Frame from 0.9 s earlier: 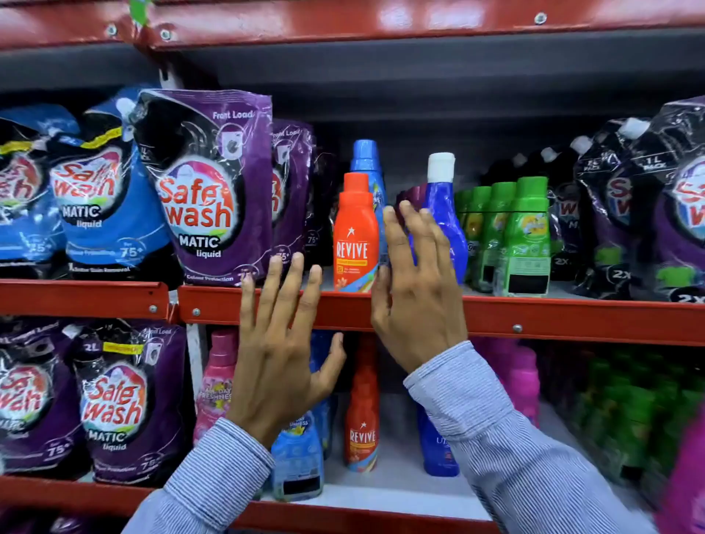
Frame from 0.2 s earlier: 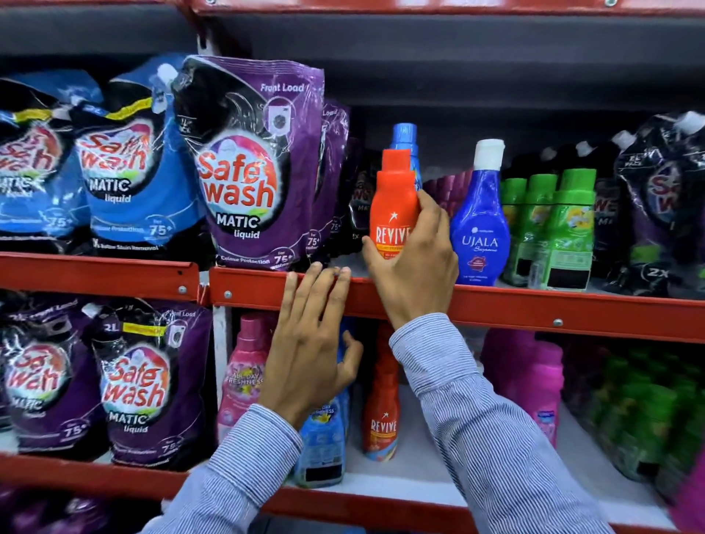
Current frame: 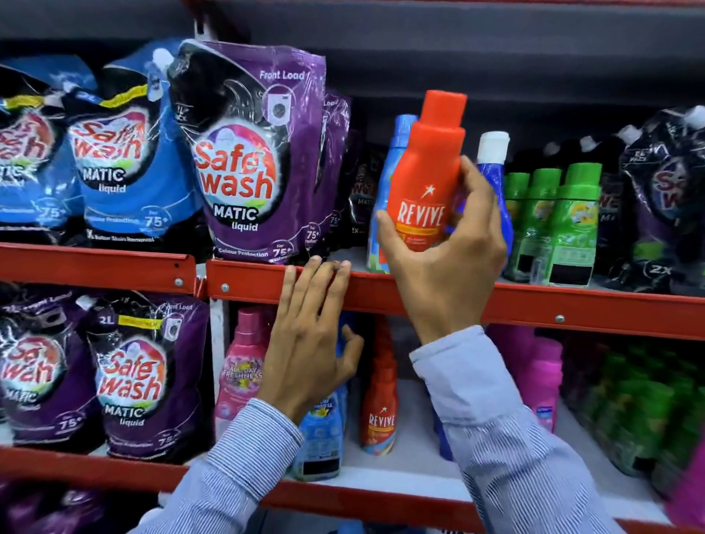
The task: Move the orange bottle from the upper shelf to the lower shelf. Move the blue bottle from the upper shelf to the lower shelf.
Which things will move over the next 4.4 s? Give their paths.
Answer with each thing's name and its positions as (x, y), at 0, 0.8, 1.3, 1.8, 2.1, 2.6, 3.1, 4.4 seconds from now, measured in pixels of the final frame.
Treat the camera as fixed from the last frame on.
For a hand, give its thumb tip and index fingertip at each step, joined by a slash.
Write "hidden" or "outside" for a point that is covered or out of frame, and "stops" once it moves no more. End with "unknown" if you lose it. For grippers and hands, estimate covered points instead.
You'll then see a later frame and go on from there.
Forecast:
orange Revive bottle: (425, 176) (388, 426) (382, 428) (383, 436) stops
blue Ujala bottle: (495, 204) (495, 204) (495, 204) (495, 204) (495, 204) (480, 211) (577, 226) (478, 439)
left hand: (346, 326)/(341, 261) (331, 321)/(340, 263) (331, 320)/(339, 262) (375, 319)/(363, 262) (418, 320)/(414, 259) (417, 319)/(414, 263) (414, 321)/(414, 268) (421, 336)/(414, 271)
right hand: (387, 209)/(465, 163) (363, 446)/(406, 412) (355, 450)/(401, 414) (455, 363)/(494, 311) (475, 266)/(533, 214) (447, 239)/(527, 194) (525, 263)/(616, 220) (453, 470)/(496, 429)

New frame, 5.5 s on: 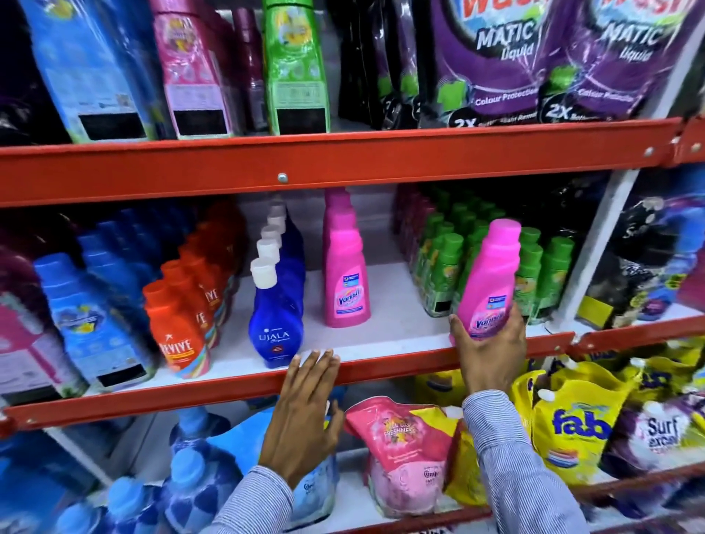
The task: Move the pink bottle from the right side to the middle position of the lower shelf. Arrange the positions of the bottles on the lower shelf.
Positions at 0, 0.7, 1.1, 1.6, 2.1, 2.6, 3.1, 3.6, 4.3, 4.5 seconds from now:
pink Vanish bottle: (489, 282) (360, 280) (349, 292) stops
left hand: (335, 407)/(337, 362) (304, 412)/(306, 367) (300, 413)/(305, 368) (235, 417)/(237, 374) (148, 383)/(149, 349) (156, 374)/(158, 336) (157, 378)/(154, 340) (226, 378)/(231, 340) (252, 376)/(257, 325) (254, 371)/(253, 328)
right hand: (452, 317)/(512, 305) (332, 319)/(384, 298) (319, 328)/(374, 310) (321, 342)/(354, 324) (201, 363)/(211, 333) (207, 360)/(194, 337) (206, 365)/(197, 337) (302, 364)/(305, 338) (307, 362)/(303, 323) (305, 360)/(304, 325)

